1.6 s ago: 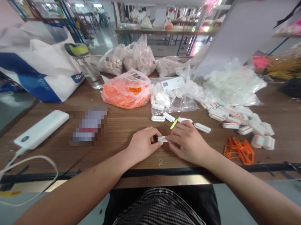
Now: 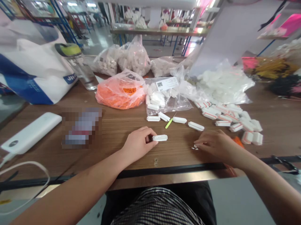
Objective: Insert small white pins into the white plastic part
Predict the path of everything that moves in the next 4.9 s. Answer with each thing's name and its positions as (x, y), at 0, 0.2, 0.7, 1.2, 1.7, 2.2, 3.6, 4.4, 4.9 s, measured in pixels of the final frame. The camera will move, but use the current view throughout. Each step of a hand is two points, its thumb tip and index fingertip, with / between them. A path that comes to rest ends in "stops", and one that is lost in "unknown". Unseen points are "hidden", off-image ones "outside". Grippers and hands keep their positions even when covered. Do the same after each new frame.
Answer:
small white pin: (195, 146) (194, 145) (191, 143) (188, 143) (189, 144) (161, 137) hidden hidden hidden

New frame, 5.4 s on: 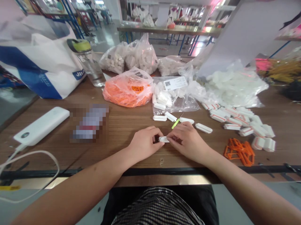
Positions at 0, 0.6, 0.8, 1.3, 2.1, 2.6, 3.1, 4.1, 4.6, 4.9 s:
small white pin: hidden hidden (204, 151) (201, 148) (174, 136) (168, 136) (167, 136) hidden hidden hidden
right hand: (169, 136)/(169, 141) (171, 141)/(168, 144) (189, 136)/(185, 139) (201, 147)/(203, 152) (177, 137)/(177, 142) (170, 136)/(170, 141) (169, 136)/(169, 140) (203, 147)/(207, 155) (203, 149)/(204, 155) (200, 149)/(202, 156)

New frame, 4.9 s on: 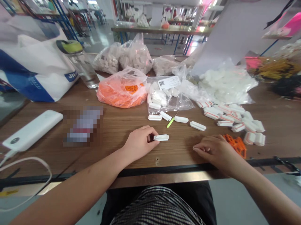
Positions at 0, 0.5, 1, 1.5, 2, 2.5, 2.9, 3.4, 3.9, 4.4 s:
small white pin: (194, 148) (167, 136) (163, 136) (163, 137) hidden hidden hidden hidden hidden hidden
small white pin: hidden hidden hidden hidden hidden (197, 147) (197, 147) (195, 145) (195, 146) (164, 134)
right hand: (195, 147)/(197, 153) (170, 137)/(171, 142) (165, 136)/(166, 140) (166, 136)/(166, 141) (167, 138)/(164, 141) (194, 137)/(193, 142) (198, 145)/(200, 152) (196, 145)/(196, 150) (196, 145)/(198, 151) (165, 134)/(167, 138)

